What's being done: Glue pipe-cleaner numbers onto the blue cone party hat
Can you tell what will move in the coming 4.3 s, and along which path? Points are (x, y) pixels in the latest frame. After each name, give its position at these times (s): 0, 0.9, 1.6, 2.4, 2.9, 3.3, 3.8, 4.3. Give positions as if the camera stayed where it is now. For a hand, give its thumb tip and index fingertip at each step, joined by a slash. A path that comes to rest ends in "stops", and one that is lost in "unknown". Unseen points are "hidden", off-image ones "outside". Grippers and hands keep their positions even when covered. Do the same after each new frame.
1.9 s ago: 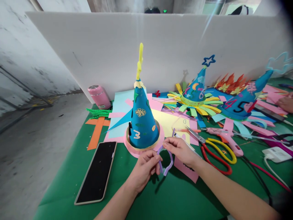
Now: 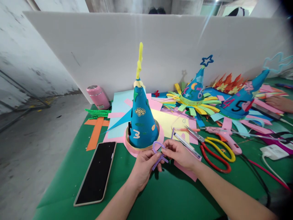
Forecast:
purple pipe cleaner: (159, 153) (160, 150) (162, 140) (157, 150) (163, 153) (161, 150) (158, 147) (164, 156)
left hand: (161, 153)/(164, 157) (162, 155)/(163, 161) (157, 151)/(160, 152) (161, 154)/(161, 154) (165, 157)/(162, 164) (159, 153)/(158, 160) (159, 152)/(157, 157) (167, 158)/(167, 162)
right hand: (163, 150)/(163, 151) (164, 144)/(164, 149) (168, 141)/(167, 145) (159, 150)/(160, 151) (163, 143)/(165, 149) (165, 140)/(170, 148) (159, 141)/(157, 143) (162, 145)/(156, 144)

